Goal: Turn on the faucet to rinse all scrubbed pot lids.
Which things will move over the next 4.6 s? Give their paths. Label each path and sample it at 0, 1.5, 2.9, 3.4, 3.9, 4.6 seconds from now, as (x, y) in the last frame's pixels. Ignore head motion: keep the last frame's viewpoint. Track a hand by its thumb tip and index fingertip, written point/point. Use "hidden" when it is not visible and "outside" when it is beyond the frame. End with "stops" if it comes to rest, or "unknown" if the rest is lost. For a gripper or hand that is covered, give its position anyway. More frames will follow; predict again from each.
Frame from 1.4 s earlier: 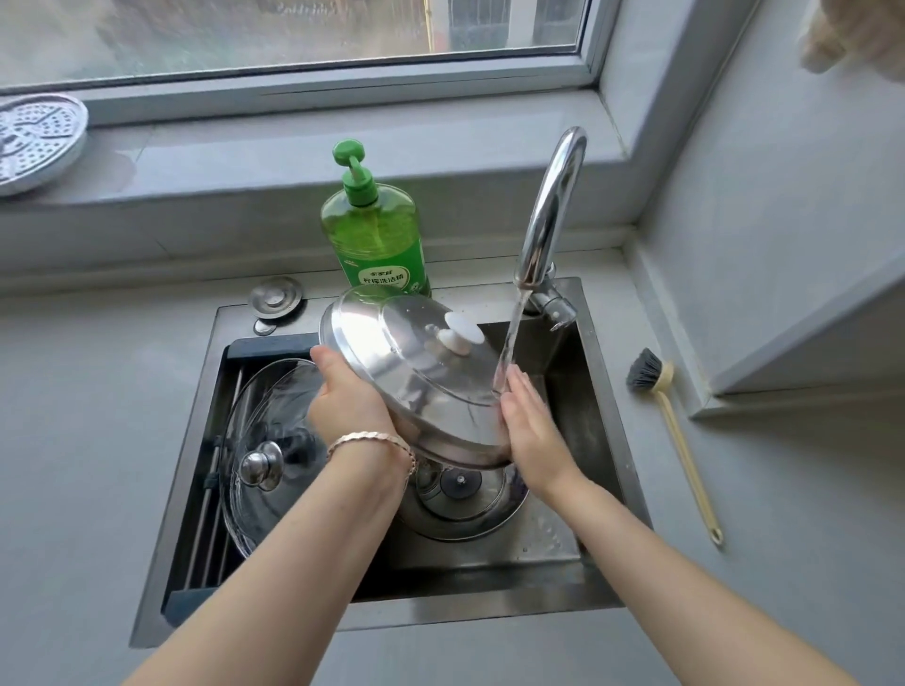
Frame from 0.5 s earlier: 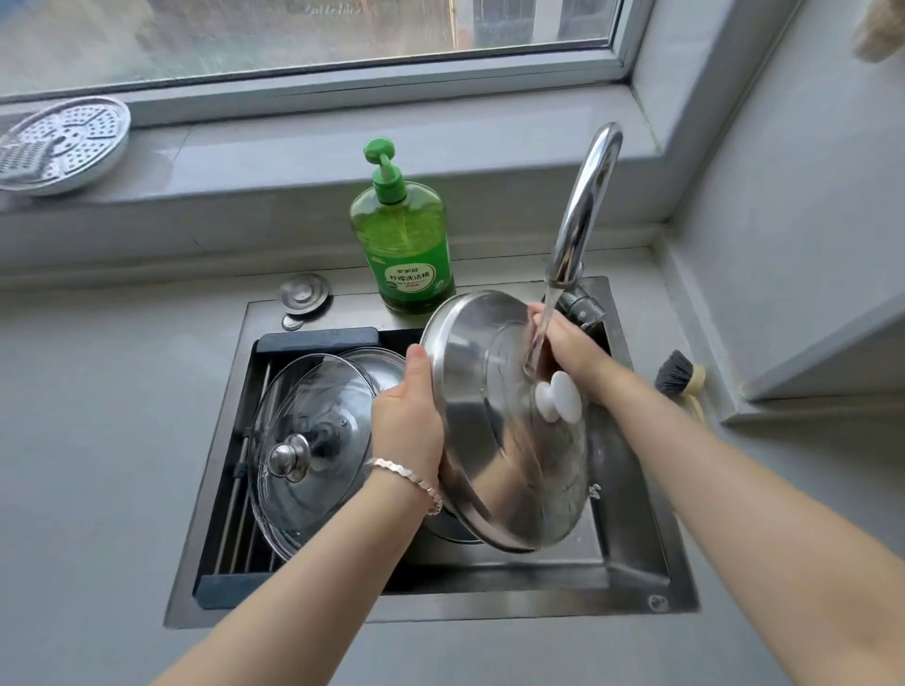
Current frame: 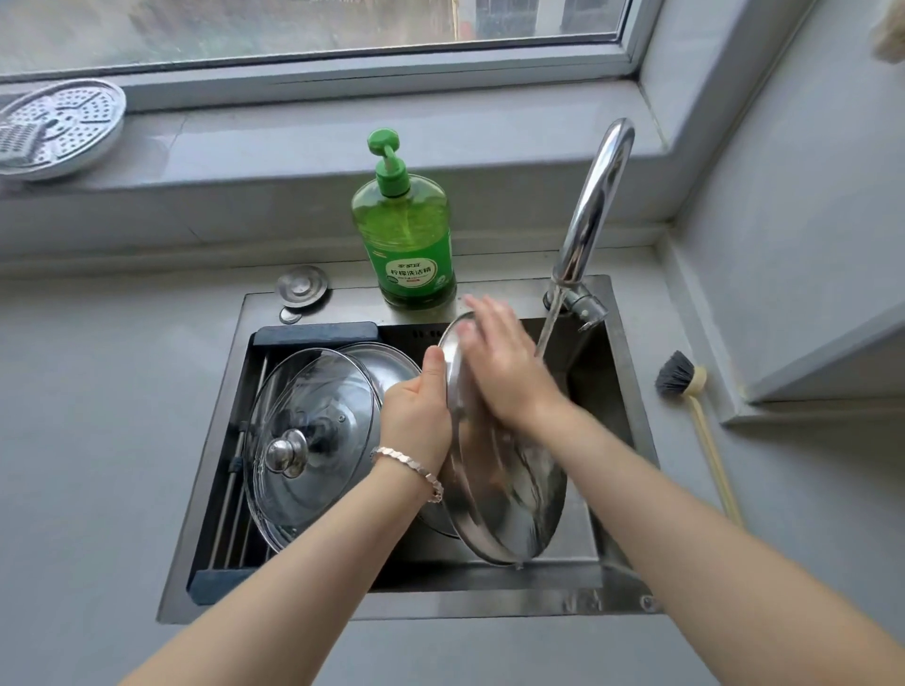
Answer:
steel lid with white knob: (498, 446) (548, 425) (531, 377) (493, 455) (375, 418) (285, 404)
left hand: (435, 344)/(440, 404) (444, 381)/(485, 390) (453, 420)/(467, 430) (479, 423)/(487, 440) (334, 394)/(327, 370) (287, 414)/(285, 390)
right hand: (462, 318)/(458, 299) (453, 454)/(465, 380) (631, 363)/(620, 328) (499, 487)/(515, 463) (391, 294)/(402, 277) (343, 367)/(382, 379)

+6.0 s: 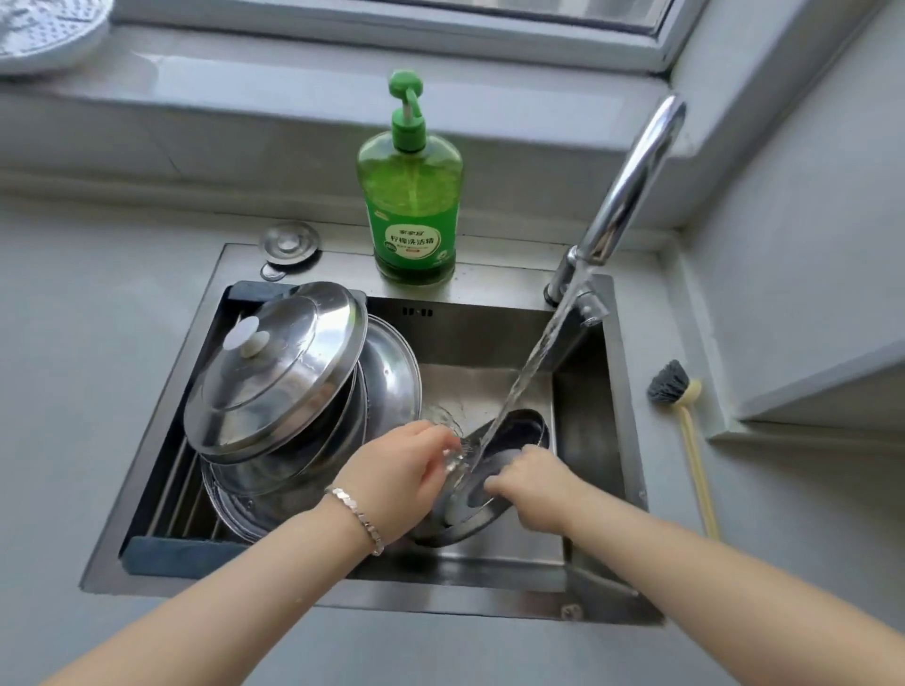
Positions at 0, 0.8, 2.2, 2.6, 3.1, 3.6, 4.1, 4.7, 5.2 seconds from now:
steel lid with glass center and dark knob: (478, 478) (522, 370) (497, 349) (443, 341) (477, 377) (471, 385) (497, 424) (569, 457) (483, 395)
left hand: (446, 451)/(457, 450) (421, 298)/(466, 355) (416, 276)/(453, 328) (348, 281)/(383, 318) (364, 264)/(419, 316) (378, 275)/(412, 330) (407, 329)/(422, 363) (452, 440)/(441, 452) (378, 331)/(405, 337)
right hand: (520, 493)/(496, 488) (455, 336)/(472, 295) (449, 293)/(474, 256) (483, 350)/(499, 320) (558, 313)/(529, 333) (523, 313)/(515, 341) (507, 376)/(531, 359) (671, 448)/(651, 435) (560, 434)/(540, 422)

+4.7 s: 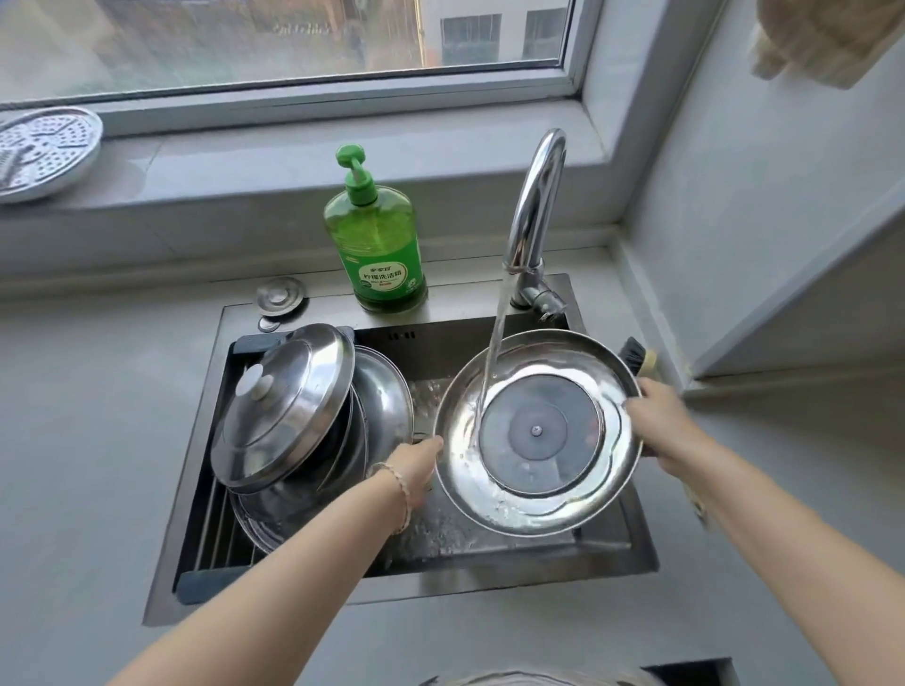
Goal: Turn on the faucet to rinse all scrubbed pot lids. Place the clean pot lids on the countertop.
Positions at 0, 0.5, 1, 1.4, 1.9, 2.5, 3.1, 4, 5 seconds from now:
steel lid with white knob: (281, 406) (281, 406) (281, 406) (281, 406) (281, 406) (281, 406) (281, 406) (281, 406) (224, 341)
steel lid with glass center and dark knob: (537, 433) (454, 393) (503, 403) (463, 398) (462, 409) (530, 433) (546, 457) (469, 428) (413, 444)
left hand: (441, 438)/(435, 452) (358, 356)/(382, 357) (419, 413)/(421, 403) (391, 380)/(393, 376) (416, 393)/(405, 383) (435, 425)/(445, 412) (502, 425)/(488, 416) (366, 392)/(380, 394) (181, 345)/(181, 332)
right hand: (625, 411)/(604, 402) (531, 417)/(513, 410) (598, 394)/(582, 393) (529, 334)/(527, 318) (441, 391)/(443, 417) (567, 369)/(572, 377) (580, 377)/(592, 394) (443, 438)/(426, 392) (340, 415)/(350, 366)

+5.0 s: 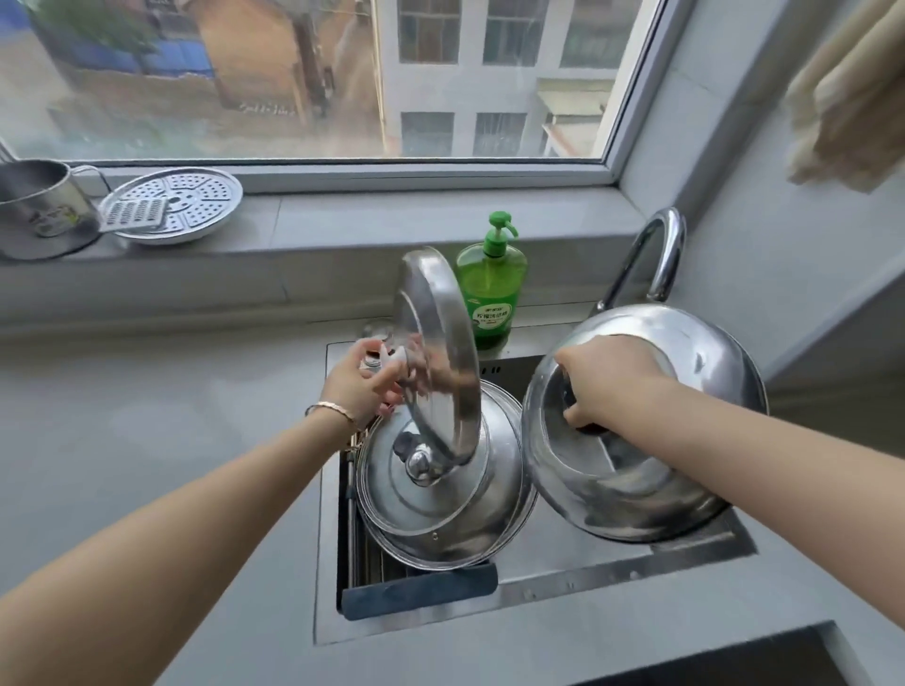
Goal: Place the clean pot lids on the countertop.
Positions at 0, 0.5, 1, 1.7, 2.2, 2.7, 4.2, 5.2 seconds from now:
steel lid with white knob: (436, 356) (249, 484) outside outside outside outside hidden hidden
steel lid with glass center and dark knob: (643, 421) (533, 437) (129, 533) outside outside outside hidden outside
glass lid with round steel knob: (424, 467) (424, 467) hidden hidden hidden hidden (419, 453) (322, 416)
glass lid with black knob: (450, 488) (450, 488) (450, 488) (450, 488) (450, 488) (450, 488) (450, 488) (452, 439)
left hand: (402, 360)/(392, 350) (236, 450)/(215, 424) outside outside outside outside (437, 456)/(431, 449) (301, 395)/(298, 398)
right hand: (569, 406)/(566, 370) (477, 435)/(486, 411) outside outside outside outside (533, 468)/(525, 470) (416, 437)/(425, 407)

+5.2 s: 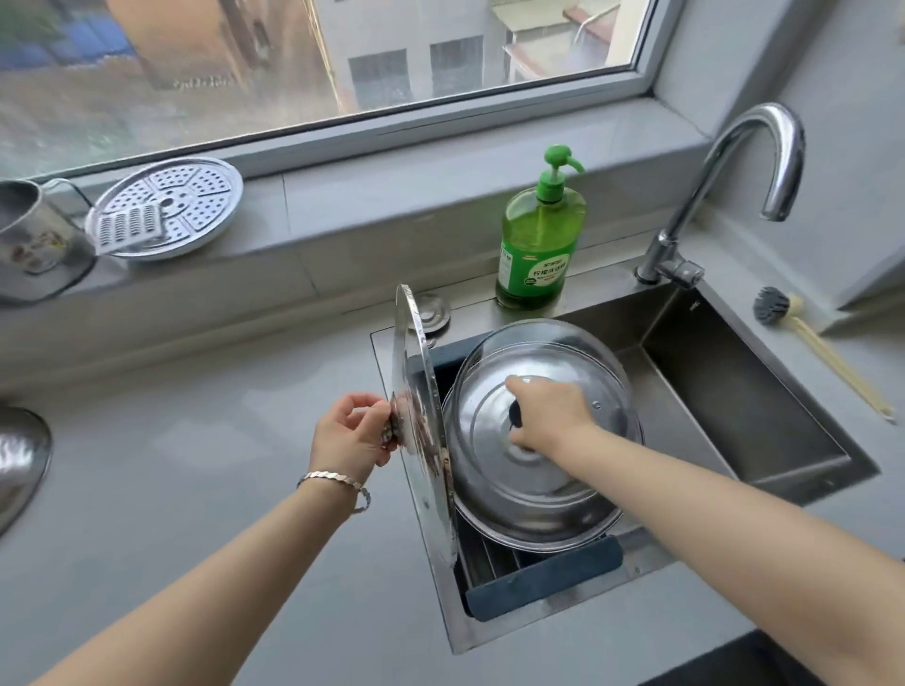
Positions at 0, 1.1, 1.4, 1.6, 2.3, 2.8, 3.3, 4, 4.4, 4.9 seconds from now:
glass lid with round steel knob: (423, 424) (107, 595) outside outside outside outside stops
glass lid with black knob: (540, 413) (345, 528) (60, 650) outside outside outside stops
large steel lid with black knob: (537, 450) (537, 450) (537, 450) (537, 450) (537, 450) (537, 450) (537, 450) (538, 440) (519, 381) (429, 383)
thin-rimmed glass lid with small metal knob: hidden hidden hidden hidden hidden hidden hidden hidden (553, 434) (529, 433)
left hand: (388, 403)/(388, 408) (51, 563)/(28, 571) outside outside outside outside (259, 518)/(270, 520) (542, 433)/(530, 417) (482, 368)/(486, 366) (393, 383)/(398, 379)
right hand: (511, 421)/(511, 387) (305, 517)/(314, 493) (10, 656)/outside outside outside outside (366, 512)/(376, 514) (638, 440)/(635, 449) (643, 401)/(635, 403) (486, 430)/(502, 413)

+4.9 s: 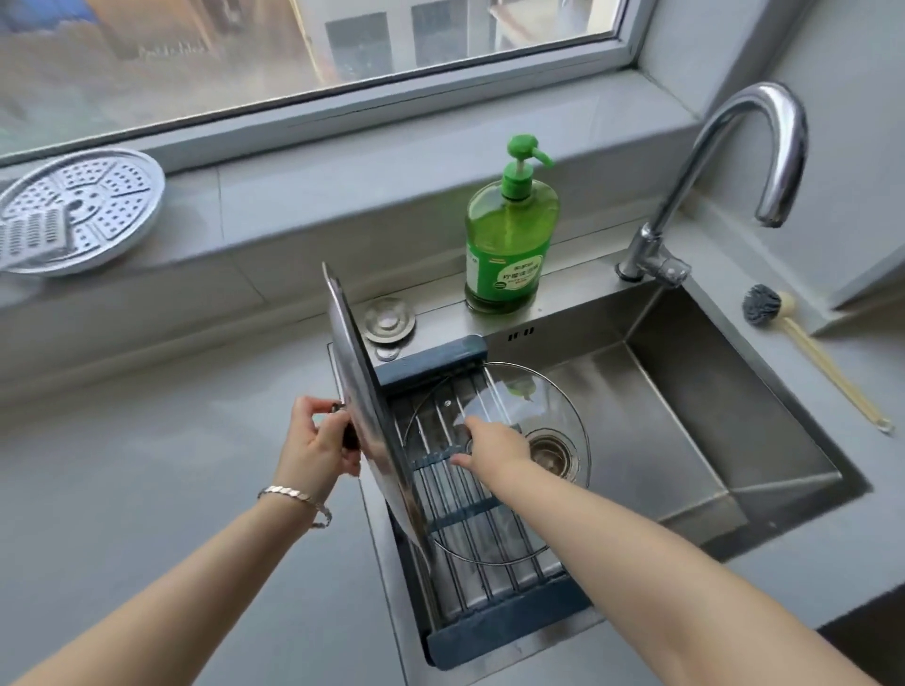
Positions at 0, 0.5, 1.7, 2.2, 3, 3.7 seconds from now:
large steel lid with black knob: (376, 417) (363, 433) (378, 413) (246, 480) outside outside
thin-rimmed glass lid with small metal knob: (495, 461) (491, 463) (604, 399) (436, 498) outside outside
left hand: (337, 416)/(340, 414) (323, 422)/(319, 424) (311, 438)/(304, 436) (123, 490)/(98, 478) outside outside
right hand: (451, 453)/(469, 432) (454, 450)/(471, 444) (537, 416)/(525, 386) (382, 479)/(427, 438) outside outside

